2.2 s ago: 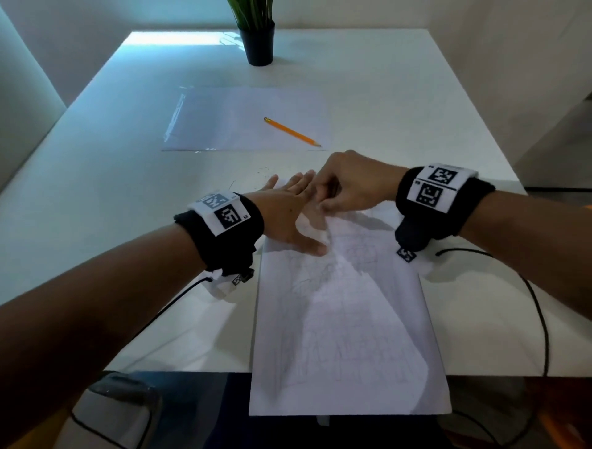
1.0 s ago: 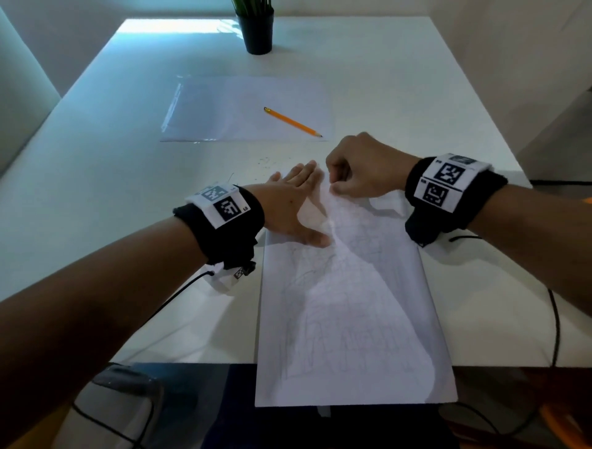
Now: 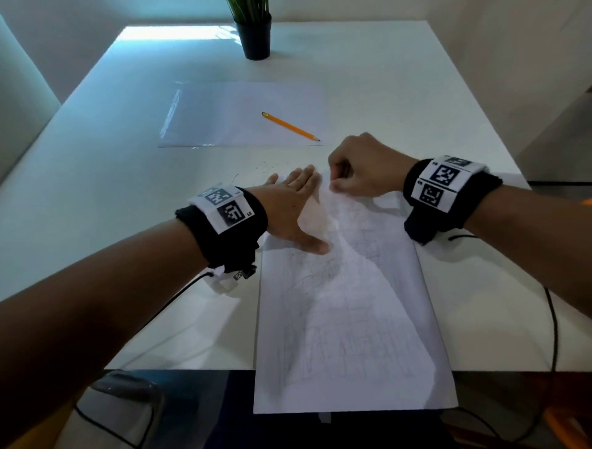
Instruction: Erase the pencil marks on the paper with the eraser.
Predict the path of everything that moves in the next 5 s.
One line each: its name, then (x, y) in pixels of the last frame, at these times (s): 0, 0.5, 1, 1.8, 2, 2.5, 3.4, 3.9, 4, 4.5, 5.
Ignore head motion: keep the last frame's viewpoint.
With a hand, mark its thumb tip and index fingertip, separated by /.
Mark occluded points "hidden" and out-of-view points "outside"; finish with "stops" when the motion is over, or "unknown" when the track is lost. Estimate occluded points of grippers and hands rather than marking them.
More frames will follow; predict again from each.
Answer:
small white eraser: (331, 187) (329, 197) (321, 209) (322, 212) (334, 190) (332, 178) (314, 197) (323, 199) (324, 211) (348, 185) (334, 199)
left hand: (327, 250)/(317, 173) (328, 250)/(318, 172) (327, 251)/(317, 174) (328, 250)/(317, 174) (328, 250)/(317, 172) (328, 249)/(315, 170) (331, 249)/(314, 168) (330, 249)/(313, 168) (330, 249)/(313, 168) (342, 244)/(336, 174) (343, 245)/(336, 170)
right hand: (335, 186)/(342, 188) (335, 196)/(342, 197) (329, 211)/(337, 212) (329, 214)/(338, 213) (338, 193)/(345, 195) (337, 178)/(342, 181) (319, 198)/(323, 200) (326, 199)/(333, 199) (326, 211)/(333, 209) (351, 184)/(355, 181) (339, 196)/(340, 197)

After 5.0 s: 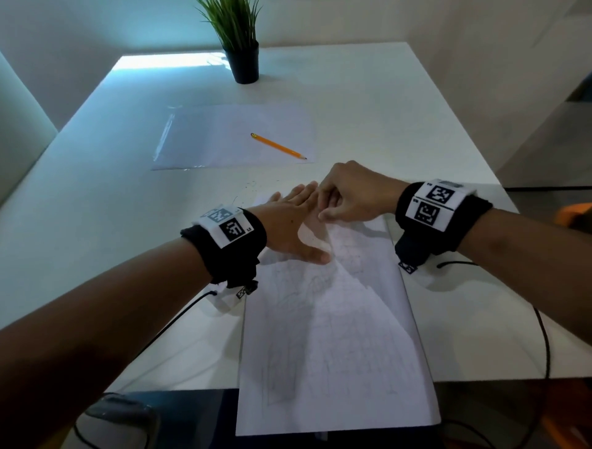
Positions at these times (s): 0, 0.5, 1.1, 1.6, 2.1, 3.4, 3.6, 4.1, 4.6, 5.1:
small white eraser: (320, 215) (315, 224) (316, 227) (318, 217) (324, 206) (323, 215) (318, 227) (326, 210) (331, 204) (339, 194)
left hand: (330, 259)/(322, 187) (331, 260)/(328, 196) (332, 257)/(330, 201) (331, 259)/(326, 192) (328, 264)/(321, 190) (330, 265)/(322, 191) (330, 265)/(325, 193) (329, 264)/(320, 190) (329, 265)/(320, 189) (333, 275)/(330, 193)
right hand: (325, 212)/(326, 213) (320, 225)/(320, 226) (321, 229)/(325, 233) (325, 216)/(324, 221) (330, 205)/(329, 210) (326, 216)/(326, 218) (323, 226)/(323, 229) (329, 212)/(330, 213) (332, 205)/(332, 206) (339, 196)/(343, 197)

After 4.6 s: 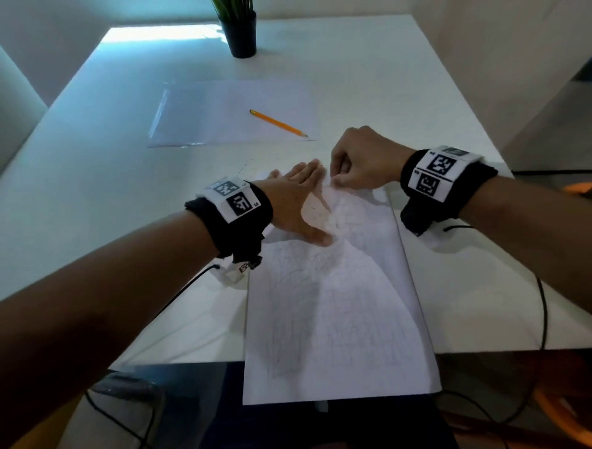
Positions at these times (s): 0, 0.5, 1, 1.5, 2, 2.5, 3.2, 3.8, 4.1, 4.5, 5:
white paper with pencil marks: (330, 274) (330, 274) (330, 274) (330, 274) (330, 274) (337, 271) (377, 281) (378, 286) stops
small white eraser: (333, 181) (341, 172) (341, 174) (321, 178) (323, 172) (331, 160) (313, 182) (306, 199) (316, 184) (293, 202) (287, 208)
left hand: (331, 242)/(322, 167) (336, 252)/(332, 170) (348, 251)/(349, 194) (321, 221)/(308, 167) (323, 220)/(309, 164) (325, 221)/(304, 165) (289, 218)/(323, 168) (289, 219)/(321, 181) (289, 219)/(322, 177) (287, 226)/(312, 186) (282, 219)/(305, 178)
right hand: (335, 182)/(334, 184) (341, 173)/(345, 175) (341, 174)/(344, 176) (323, 177)/(328, 176) (323, 176)/(331, 177) (330, 159)/(343, 165) (314, 181)/(318, 183) (305, 191)/(314, 198) (316, 182)/(320, 189) (294, 193)/(310, 199) (287, 199)/(296, 190)

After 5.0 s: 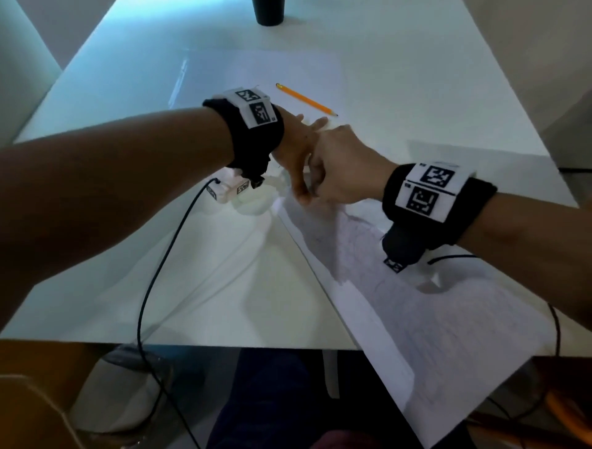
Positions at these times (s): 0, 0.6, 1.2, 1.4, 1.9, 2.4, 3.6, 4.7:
white paper with pencil marks: (408, 280) (408, 280) (408, 280) (394, 277) (412, 285) (389, 291) (370, 283) (376, 283)
small white eraser: (314, 192) (338, 170) (350, 177) (369, 172) (372, 184) (368, 194) (359, 175) (360, 195)
left hand: (308, 203)/(332, 161) (308, 207)/(341, 165) (302, 205)/(351, 157) (311, 188)/(348, 138) (361, 235)/(355, 179) (353, 247)/(348, 164) (343, 252)/(354, 156) (345, 253)/(354, 158)
right hand: (315, 182)/(324, 173) (334, 172)/(342, 177) (358, 173)/(359, 178) (370, 176)/(378, 177) (371, 187)/(376, 186) (371, 195)/(376, 195) (361, 174)/(363, 178) (364, 194)/(366, 193)

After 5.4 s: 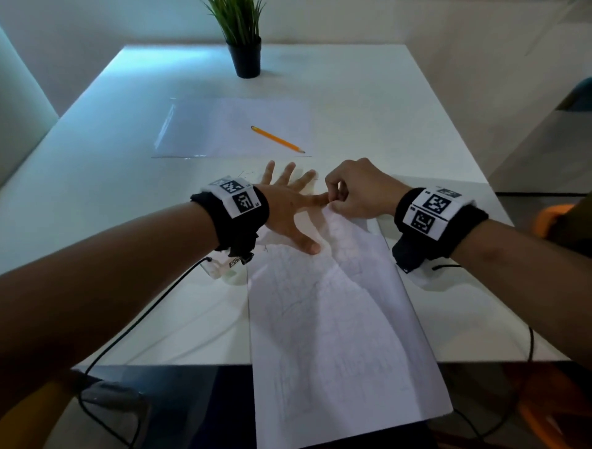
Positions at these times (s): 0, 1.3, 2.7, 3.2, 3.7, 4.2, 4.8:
small white eraser: (331, 205) (320, 234) (322, 229) (338, 207) (330, 228) (333, 226) (329, 238)
right hand: (337, 203)/(339, 206) (326, 232)/(329, 234) (329, 226)/(329, 227) (342, 207)/(339, 205) (335, 225)/(337, 226) (338, 225)/(341, 226) (334, 236)/(337, 236)

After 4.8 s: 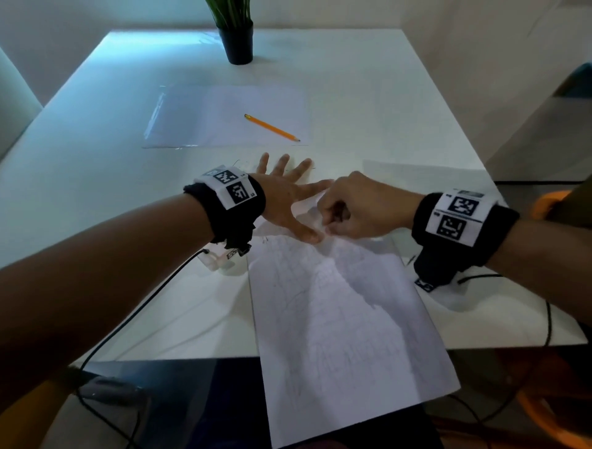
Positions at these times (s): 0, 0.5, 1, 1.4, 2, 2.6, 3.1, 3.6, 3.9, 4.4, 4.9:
white paper with pencil marks: (339, 288) (339, 288) (339, 288) (323, 297) stops
small white eraser: (327, 228) (321, 225) (327, 207) (336, 202) (340, 205) (342, 202) (337, 219) (335, 211) (328, 216) (334, 199) (337, 203)
left hand: (323, 242)/(330, 179) (321, 243)/(329, 181) (320, 243)/(328, 183) (309, 245)/(328, 178) (333, 239)/(340, 181) (334, 239)/(342, 180) (334, 239)/(342, 179) (332, 240)/(340, 183) (332, 241)/(338, 188) (332, 243)/(339, 184) (332, 243)/(339, 181)
right hand: (332, 225)/(334, 226) (328, 223)/(331, 223) (331, 209)/(333, 210) (341, 204)/(336, 203) (345, 206)/(347, 206) (348, 203)/(350, 204) (343, 219)/(346, 221) (342, 211)/(344, 214) (336, 216)/(338, 220) (336, 204)/(341, 205) (339, 206)/(344, 207)

